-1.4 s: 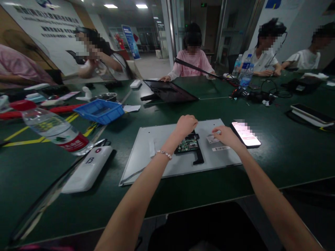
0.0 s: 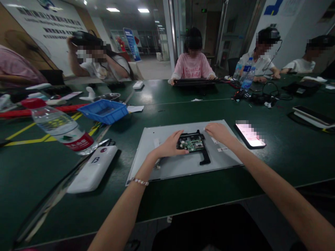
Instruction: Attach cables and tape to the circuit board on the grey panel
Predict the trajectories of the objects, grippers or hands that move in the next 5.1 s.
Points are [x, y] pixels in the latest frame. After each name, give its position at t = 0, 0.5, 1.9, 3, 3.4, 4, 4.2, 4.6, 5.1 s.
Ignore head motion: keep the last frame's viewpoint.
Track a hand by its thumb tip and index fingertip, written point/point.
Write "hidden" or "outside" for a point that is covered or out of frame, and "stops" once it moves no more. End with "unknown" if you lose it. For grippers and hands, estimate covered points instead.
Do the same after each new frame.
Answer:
small white square piece: [204, 129] [205, 125] hidden [183, 132] stops
short translucent tape piece: hidden hidden hidden hidden [216, 139] [211, 140] [207, 144] stops
left hand: [188, 152]/[185, 130] [188, 153]/[184, 130] [187, 153]/[183, 129] [187, 150]/[183, 127] [203, 153]/[205, 142] [203, 153]/[205, 140] [203, 153]/[205, 140] [205, 155]/[207, 144] [204, 152]/[205, 145]
right hand: [207, 130]/[206, 132] [206, 128]/[204, 129] [196, 130]/[195, 129] [202, 131]/[199, 128] [219, 139]/[216, 136] [214, 140]/[212, 140] [210, 143]/[207, 143] stops

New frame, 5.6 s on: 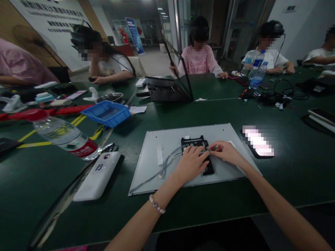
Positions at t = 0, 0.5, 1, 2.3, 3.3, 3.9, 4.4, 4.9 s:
long white tape strip: [160, 155] [160, 155] [160, 155] [160, 155] [161, 157] [164, 153] [168, 160] [168, 160]
left hand: [209, 162]/[210, 153] [209, 162]/[210, 153] [209, 163]/[209, 150] [209, 162]/[211, 154] [160, 150]/[162, 147] [158, 145]/[159, 146] [166, 152]/[165, 147] [172, 164]/[170, 155]
right hand: [211, 152]/[209, 150] [213, 151]/[209, 148] [214, 154]/[209, 149] [213, 153]/[211, 150] [214, 152]/[209, 151] [215, 151]/[210, 150] [215, 151]/[210, 150] [218, 150]/[213, 148]

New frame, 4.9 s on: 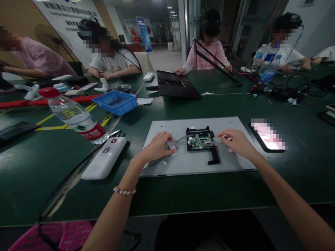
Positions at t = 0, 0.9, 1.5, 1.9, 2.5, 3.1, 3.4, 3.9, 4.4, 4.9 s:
small white square piece: [192, 128] [192, 128] [192, 127] [201, 126] [214, 124] [214, 124] [213, 125] [206, 125] [198, 127] [200, 130]
long white tape strip: [172, 146] [174, 146] [169, 144] hidden hidden [164, 135] stops
short translucent tape piece: [218, 139] [227, 136] hidden hidden [226, 138] stops
left hand: [175, 151]/[173, 143] [176, 150]/[177, 147] [170, 142]/[171, 144] [169, 142]/[171, 143] [173, 133]/[174, 124] [197, 149]/[194, 122] [197, 151]/[194, 124] stops
right hand: [223, 139]/[217, 138] [230, 136]/[227, 133] [195, 129]/[193, 124] [198, 124]/[195, 124] [222, 128]/[216, 124] [219, 130]/[215, 124] [217, 127]/[212, 126] [197, 126]/[195, 127] [200, 127]/[196, 127] [221, 129]/[216, 125]

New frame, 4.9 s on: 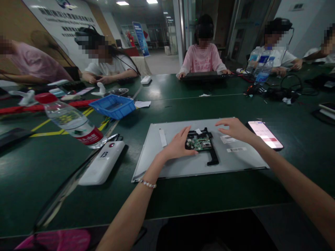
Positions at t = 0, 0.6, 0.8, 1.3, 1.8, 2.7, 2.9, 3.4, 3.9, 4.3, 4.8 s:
small white square piece: [198, 131] [204, 128] [208, 128] [216, 129] [215, 129] [214, 128] [210, 123] [204, 125] [197, 127] [191, 128] [191, 128]
left hand: [197, 154]/[191, 126] [197, 154]/[192, 126] [197, 154]/[192, 126] [197, 154]/[192, 126] [196, 154]/[192, 126] [196, 155]/[191, 127] [196, 154]/[191, 126] [196, 154]/[191, 126] [198, 155]/[192, 126] [206, 155]/[211, 140] [206, 154]/[213, 142]
right hand: [218, 130]/[214, 127] [206, 128]/[203, 128] [217, 128]/[215, 129] [222, 132]/[217, 130] [217, 133]/[214, 130] [218, 131]/[214, 130] [212, 125]/[209, 125] [192, 131]/[190, 132] [213, 126]/[208, 125] [227, 141]/[223, 136] [228, 140]/[222, 135]

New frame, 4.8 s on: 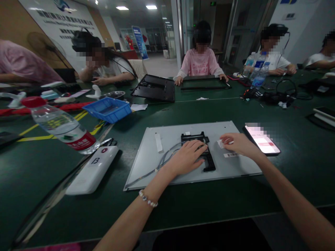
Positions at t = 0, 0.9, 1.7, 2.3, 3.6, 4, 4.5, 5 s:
small white square piece: [187, 133] [187, 133] [187, 133] [187, 133] [188, 134] [190, 133] [194, 131] [199, 129]
short translucent tape piece: [221, 143] [219, 141] [210, 146] [210, 145] [211, 148] [212, 149] [219, 145] [223, 142]
left hand: [203, 161]/[210, 148] [203, 160]/[209, 149] [202, 160]/[212, 152] [202, 160]/[211, 151] [185, 137]/[189, 133] [190, 134]/[191, 134] [190, 129]/[192, 131] [198, 129]/[198, 128]
right hand: [225, 146]/[220, 140] [221, 147]/[216, 142] [213, 149]/[209, 146] [215, 146]/[211, 145] [214, 150]/[210, 146] [214, 152]/[210, 148] [221, 144]/[219, 143] [224, 140]/[222, 140]

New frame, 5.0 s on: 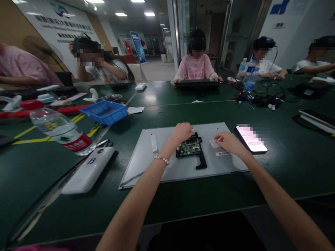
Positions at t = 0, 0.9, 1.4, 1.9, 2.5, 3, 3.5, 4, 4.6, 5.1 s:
long white tape strip: [154, 143] [156, 142] [161, 156] [163, 157] [163, 157] [162, 156] [162, 157] [162, 156] [160, 154] [159, 152]
left hand: [192, 131]/[192, 130] [152, 135]/[153, 136] [157, 151]/[157, 145] [165, 160]/[162, 154] [167, 162]/[162, 153] [167, 162]/[161, 153] [166, 162]/[161, 153] [167, 162]/[162, 152] [175, 151]/[172, 142] [192, 147]/[192, 133]
right hand: [216, 141]/[214, 141] [214, 140]/[210, 139] [214, 141]/[210, 140] [215, 142]/[210, 140] [216, 148]/[212, 144] [216, 148]/[212, 144] [217, 146]/[212, 144] stops

